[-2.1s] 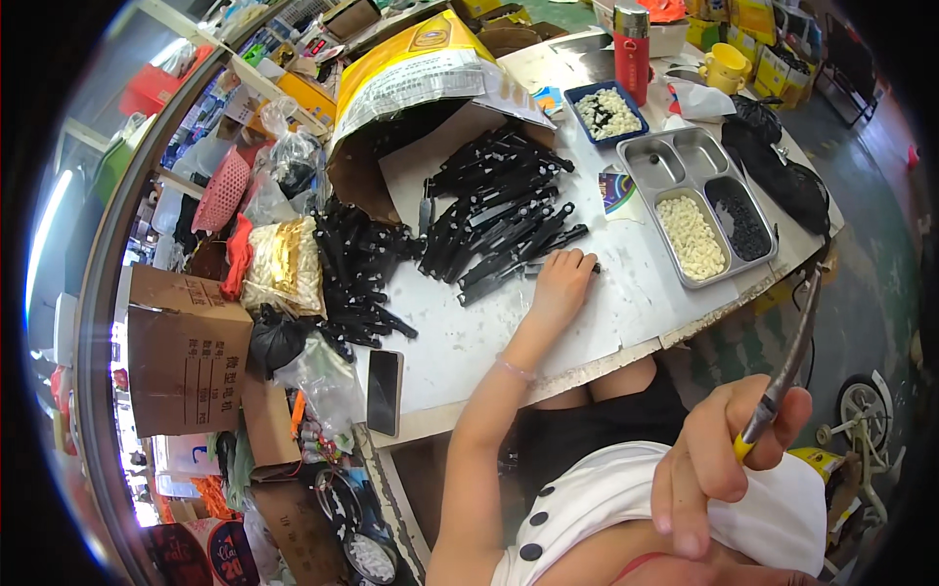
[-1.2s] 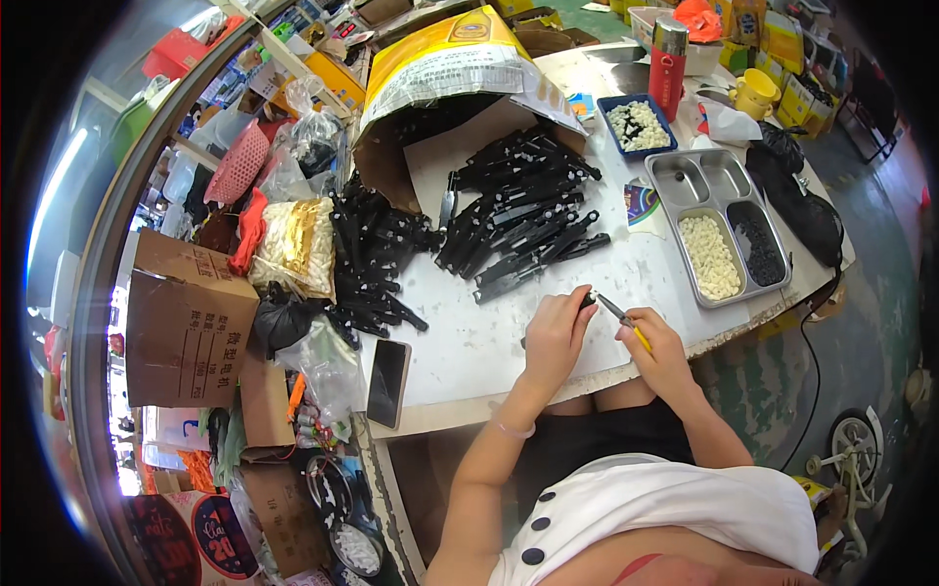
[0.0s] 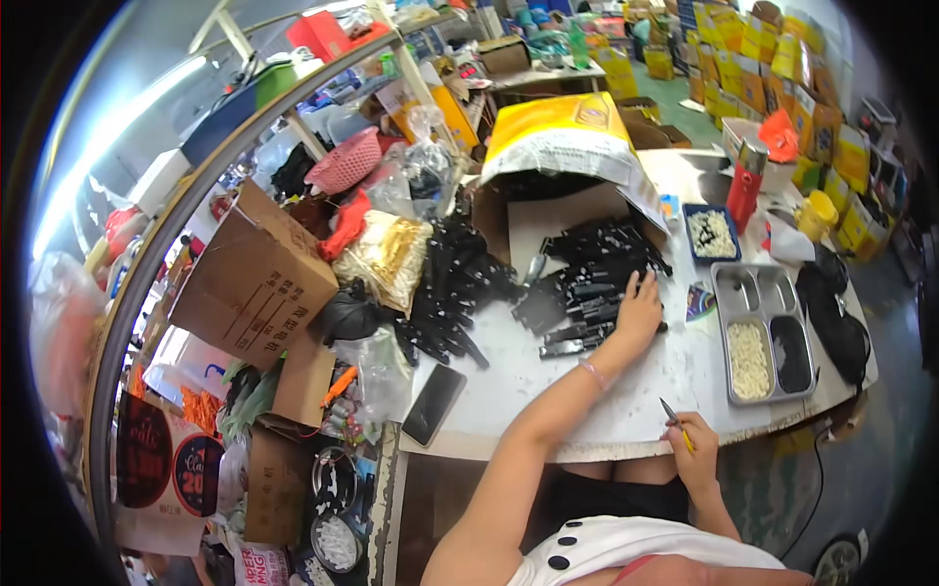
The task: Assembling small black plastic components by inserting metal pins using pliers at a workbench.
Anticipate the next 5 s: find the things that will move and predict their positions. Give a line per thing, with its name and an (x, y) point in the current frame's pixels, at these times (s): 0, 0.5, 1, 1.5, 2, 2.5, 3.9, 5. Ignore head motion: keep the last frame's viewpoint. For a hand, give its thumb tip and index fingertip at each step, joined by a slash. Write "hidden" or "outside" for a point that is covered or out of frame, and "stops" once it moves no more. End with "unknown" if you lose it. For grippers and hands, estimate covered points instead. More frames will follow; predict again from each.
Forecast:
yellow-handled pliers: (676, 425) (678, 381) (643, 374) (604, 457) (645, 421) (639, 401) (641, 426) (610, 448)
black plastic strip part: hidden (614, 370) (598, 366) (563, 453) hidden hidden hidden hidden
black plastic strip part: (571, 347) (571, 347) (571, 347) (571, 347) (571, 347) (591, 376) hidden hidden
black plastic strip part: hidden hidden (580, 329) (580, 329) (580, 329) (580, 329) (584, 357) hidden
left hand: (662, 315)/(661, 294) (607, 333)/(627, 335) (610, 367)/(609, 348) (565, 451)/(574, 460) (580, 394)/(586, 377) (600, 385)/(598, 368) (600, 361)/(597, 345) (512, 487)/(514, 475)
right hand: (675, 430)/(671, 435) (672, 389)/(670, 395) (643, 385)/(647, 386) (596, 464)/(608, 456) (637, 430)/(638, 434) (640, 413)/(644, 413) (636, 432)/(642, 432) (602, 458)/(612, 453)

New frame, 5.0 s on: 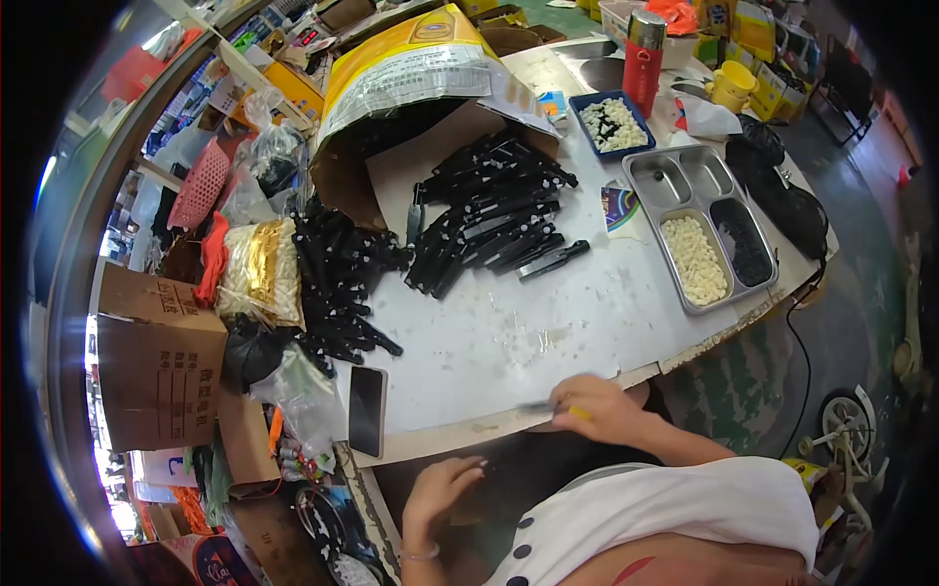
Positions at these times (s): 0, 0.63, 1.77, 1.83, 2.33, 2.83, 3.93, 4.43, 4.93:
yellow-handled pliers: (562, 407) (634, 317) (586, 363) (579, 367) (602, 345) (596, 320) (602, 321) (593, 342) (581, 364)
black plastic strip part: hidden hidden (536, 252) (536, 252) (523, 292) (536, 323) hidden hidden hidden
black plastic strip part: hidden hidden hidden hidden hidden hidden (535, 252) (555, 336) hidden
left hand: (480, 472)/(477, 456) (583, 268)/(584, 248) (524, 380)/(526, 354) (538, 322)/(536, 294) (559, 304)/(559, 277) (564, 315)/(557, 295) (541, 267)/(530, 249) (550, 343)/(549, 326) (529, 427)/(533, 399)
right hand: (556, 421)/(566, 411) (627, 333)/(626, 337) (579, 382)/(588, 376) (578, 382)/(586, 375) (602, 355)/(604, 359) (594, 334)/(599, 333) (592, 344)/(595, 344) (578, 353)/(591, 349) (578, 380)/(586, 375)

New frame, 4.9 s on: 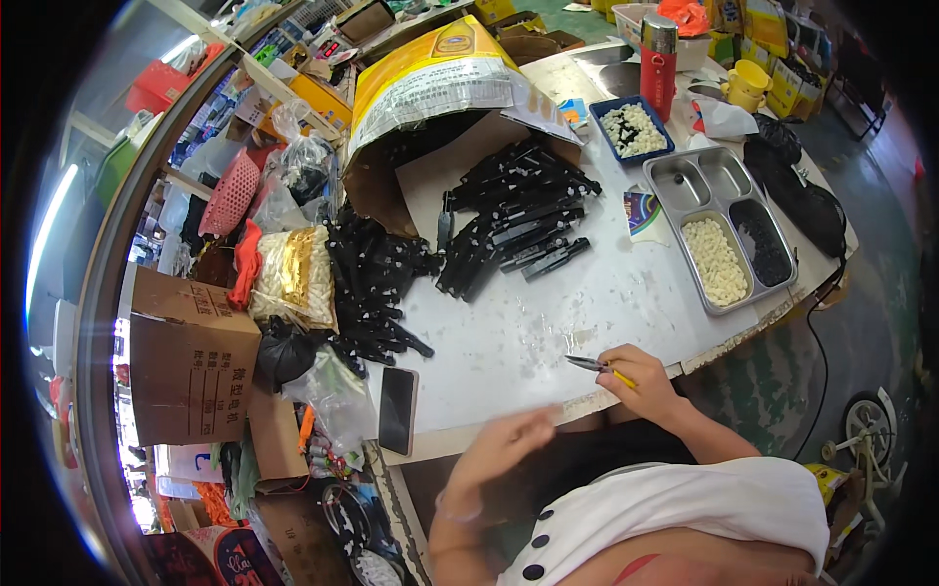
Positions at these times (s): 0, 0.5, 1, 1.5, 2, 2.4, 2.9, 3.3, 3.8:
yellow-handled pliers: (602, 368) (638, 323) (607, 337) (594, 374) (615, 374) (619, 358) (617, 323) (594, 415) (611, 359)
black plastic strip part: (556, 259) (566, 281) (563, 337) hidden hidden hidden hidden hidden hidden
black plastic strip part: hidden hidden hidden hidden hidden hidden (572, 320) (552, 426) hidden
left hand: (550, 430)/(554, 403) (583, 277)/(583, 264) (567, 341)/(564, 327) (524, 481)/(530, 454) (565, 221)/(558, 190) (577, 285)/(568, 250) (586, 317)/(577, 302) (555, 428)/(566, 424) (545, 385)/(540, 366)
right hand: (598, 384)/(606, 379) (635, 338)/(634, 344) (600, 354)/(611, 352) (591, 390)/(593, 385) (610, 386)/(613, 385) (616, 370)/(615, 373) (614, 336)/(622, 331) (590, 422)/(600, 409) (612, 371)/(612, 374)

